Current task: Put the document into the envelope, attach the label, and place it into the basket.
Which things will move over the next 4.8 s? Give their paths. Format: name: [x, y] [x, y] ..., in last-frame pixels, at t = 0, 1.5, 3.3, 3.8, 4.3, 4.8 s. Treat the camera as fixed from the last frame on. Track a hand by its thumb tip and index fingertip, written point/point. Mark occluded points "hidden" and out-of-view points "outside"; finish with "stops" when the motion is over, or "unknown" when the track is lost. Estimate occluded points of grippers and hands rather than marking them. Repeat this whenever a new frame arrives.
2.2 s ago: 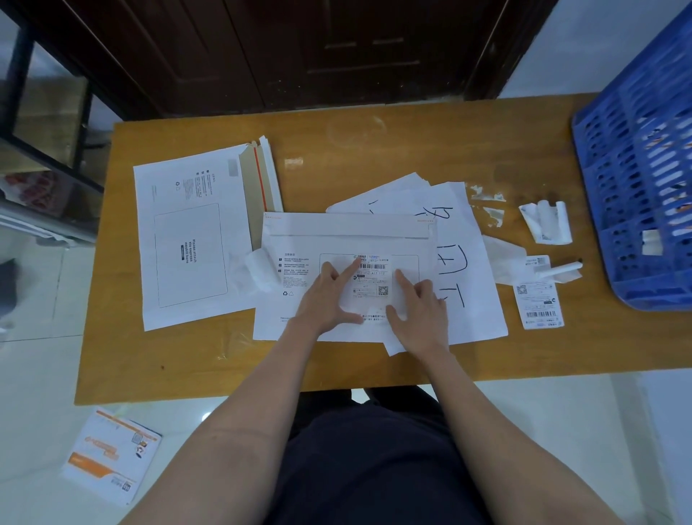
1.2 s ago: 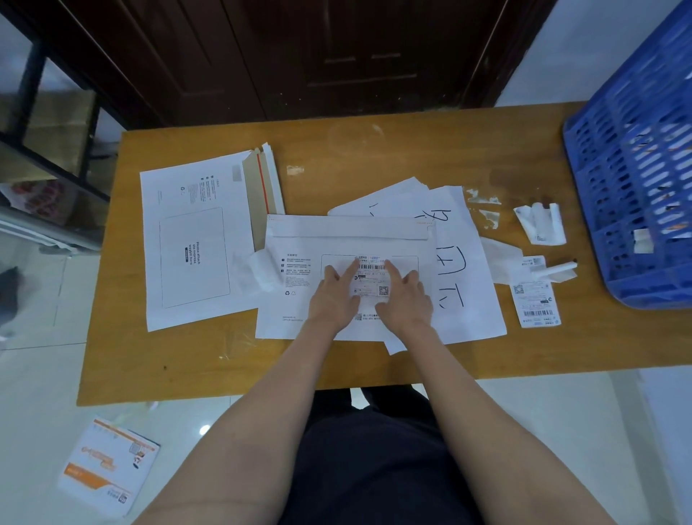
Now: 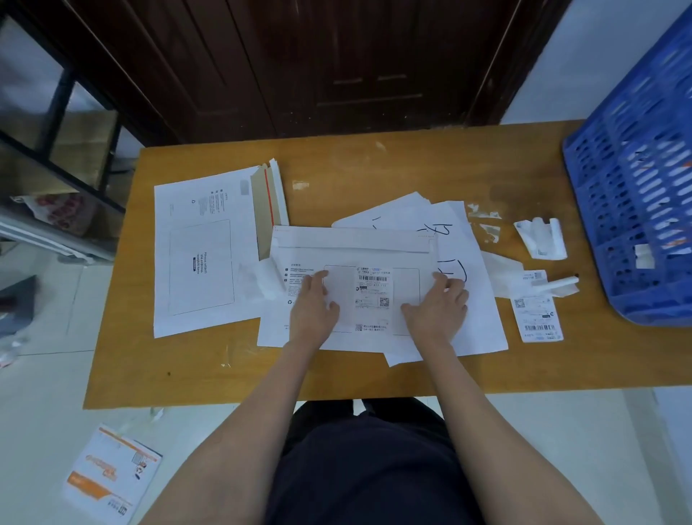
white and orange envelope with shipping label: [351, 290] [537, 142] hidden outside outside outside
left hand: [330, 303]/[325, 271] [479, 193]/[489, 151] outside outside outside outside/[668, 187]
right hand: [407, 308]/[437, 275] [433, 266]/[417, 292] outside outside outside outside

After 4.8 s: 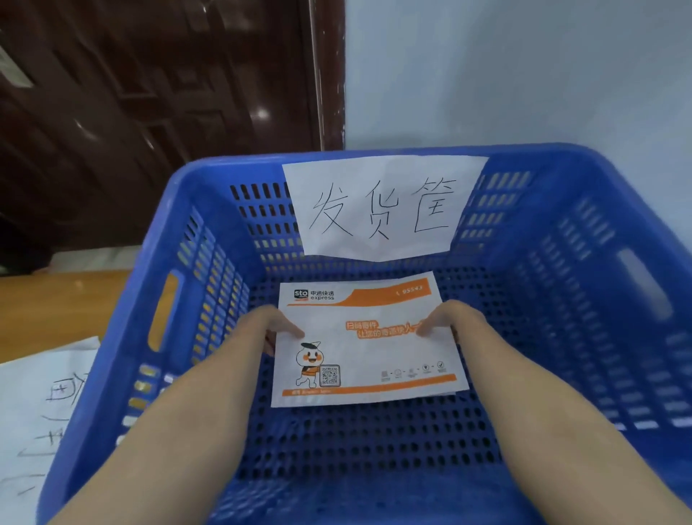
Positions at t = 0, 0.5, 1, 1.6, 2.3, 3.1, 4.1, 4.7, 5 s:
white and orange envelope with shipping label: [365, 340] [363, 342] [363, 340] [358, 355] [358, 355] hidden hidden hidden hidden
left hand: [303, 338]/[284, 337] [304, 344]/[286, 341] [307, 340]/[274, 345] [303, 280]/[282, 302] outside outside outside outside outside
right hand: [409, 338]/[438, 325] [409, 343]/[437, 334] [418, 342]/[449, 319] [373, 288]/[394, 299] outside outside outside outside outside

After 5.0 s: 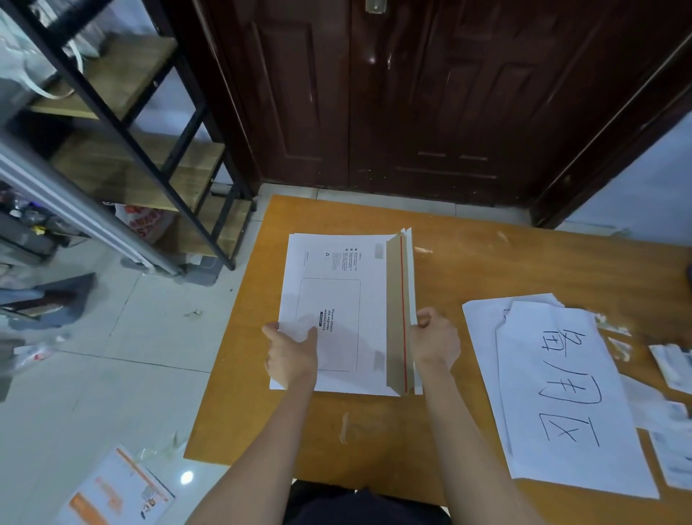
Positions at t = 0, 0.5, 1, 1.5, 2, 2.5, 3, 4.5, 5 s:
white envelope with brown flap: [344, 313] [368, 319] [408, 324] [477, 350] [467, 349] [454, 362] [444, 362] [477, 326] [479, 325]
left hand: [314, 328]/[278, 328] [301, 330]/[277, 311] [358, 319]/[333, 312] [432, 320]/[395, 327] [426, 341]/[387, 351] [511, 367]/[466, 335] [494, 377]/[467, 339] [518, 326]/[517, 332] [493, 335]/[502, 312]
right hand: [421, 326]/[416, 317] [458, 314]/[456, 303] [495, 347]/[494, 327] [558, 335]/[555, 317] [550, 357]/[537, 345] [524, 370]/[538, 381] [537, 383]/[543, 374] [482, 340]/[475, 323] unknown

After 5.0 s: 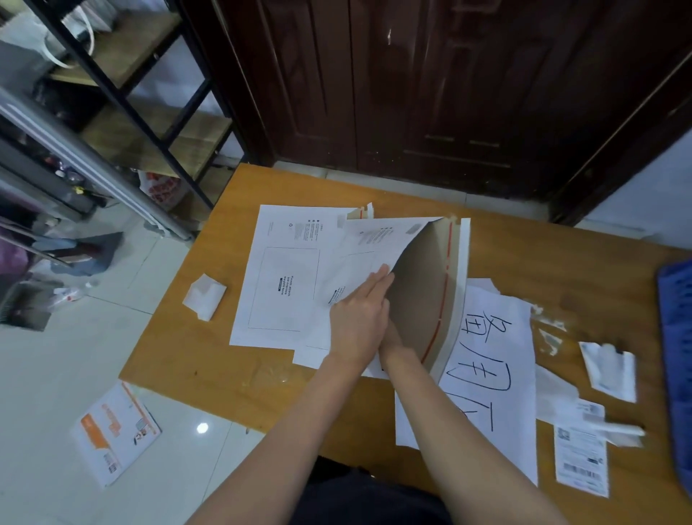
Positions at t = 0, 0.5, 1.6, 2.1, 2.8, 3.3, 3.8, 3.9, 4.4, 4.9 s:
white envelope with brown flap: [373, 292] [373, 287] [382, 306] [381, 308] [371, 306] [368, 307] stops
white sheet with handwritten characters: [478, 377] [478, 377] [479, 378] [508, 360] [493, 338] [488, 337] [453, 315] [450, 313] [451, 312] [437, 312]
left hand: [384, 303]/[393, 281] [386, 291]/[393, 271] [410, 307]/[418, 309] [414, 319]/[428, 287] [423, 320]/[426, 292] [400, 314]/[420, 287] [393, 315]/[419, 286] [391, 312]/[417, 281] [390, 311]/[416, 280] [394, 308]/[417, 274]

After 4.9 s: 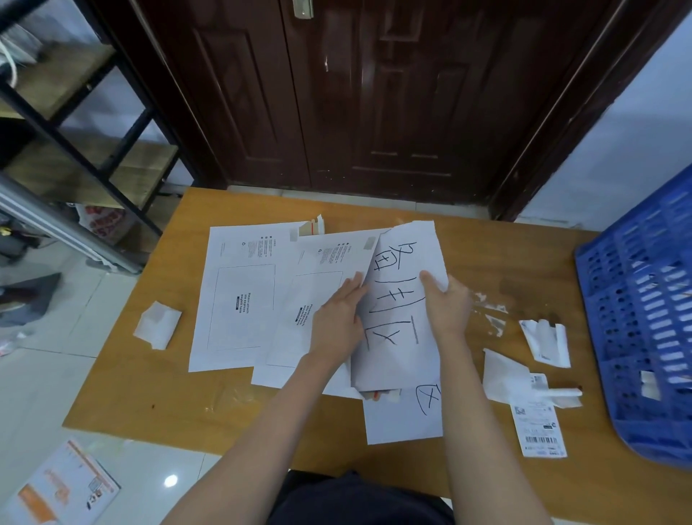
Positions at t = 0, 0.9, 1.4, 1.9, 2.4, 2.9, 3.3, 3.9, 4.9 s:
white envelope with brown flap: [321, 310] [338, 310] [340, 311] [344, 310] [349, 320] [362, 317] [381, 353] [376, 362] [382, 365]
white sheet with handwritten characters: [391, 308] [379, 300] [378, 301] [378, 304] hidden hidden hidden hidden hidden
left hand: [350, 309]/[368, 275] [361, 308]/[369, 272] [370, 310]/[372, 271] [371, 300]/[374, 268] [386, 302]/[394, 277] [284, 271]/[272, 262] [305, 276]/[282, 260] [318, 317]/[316, 314] [319, 304]/[319, 318]
right hand: [422, 273]/[423, 277] [371, 302]/[369, 308] [364, 307]/[368, 320] [386, 295]/[392, 301] [420, 300]/[414, 287] [435, 281]/[422, 273] [406, 278]/[400, 289] [397, 307]/[385, 282] [363, 316]/[350, 311]

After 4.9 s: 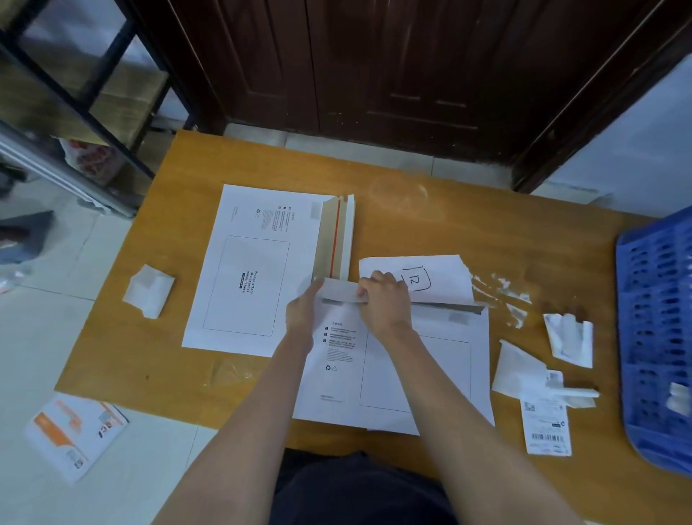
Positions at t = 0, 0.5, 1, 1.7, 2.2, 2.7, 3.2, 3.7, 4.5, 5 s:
white envelope with brown flap: [391, 357] [393, 357] [379, 344] stops
curled white shipping label: [569, 340] [569, 340] [569, 340] [569, 340] [569, 340] [569, 340] [569, 340] [569, 340] [583, 347] [540, 342]
left hand: [325, 281]/[325, 296] [331, 293]/[326, 295] [416, 331]/[413, 288] [442, 361]/[442, 307] [340, 308]/[314, 274] [329, 311]/[314, 285] [327, 321]/[315, 299] [445, 351]/[460, 346] [563, 351]/[540, 349] [535, 349]/[536, 333]
right hand: [373, 298]/[359, 290] [372, 312]/[361, 295] [471, 315]/[478, 327] [453, 316]/[479, 320] [450, 308]/[482, 318] [424, 326]/[445, 310] [425, 326]/[448, 309] [490, 360]/[489, 351] [589, 377]/[602, 368] [547, 365]/[556, 367]

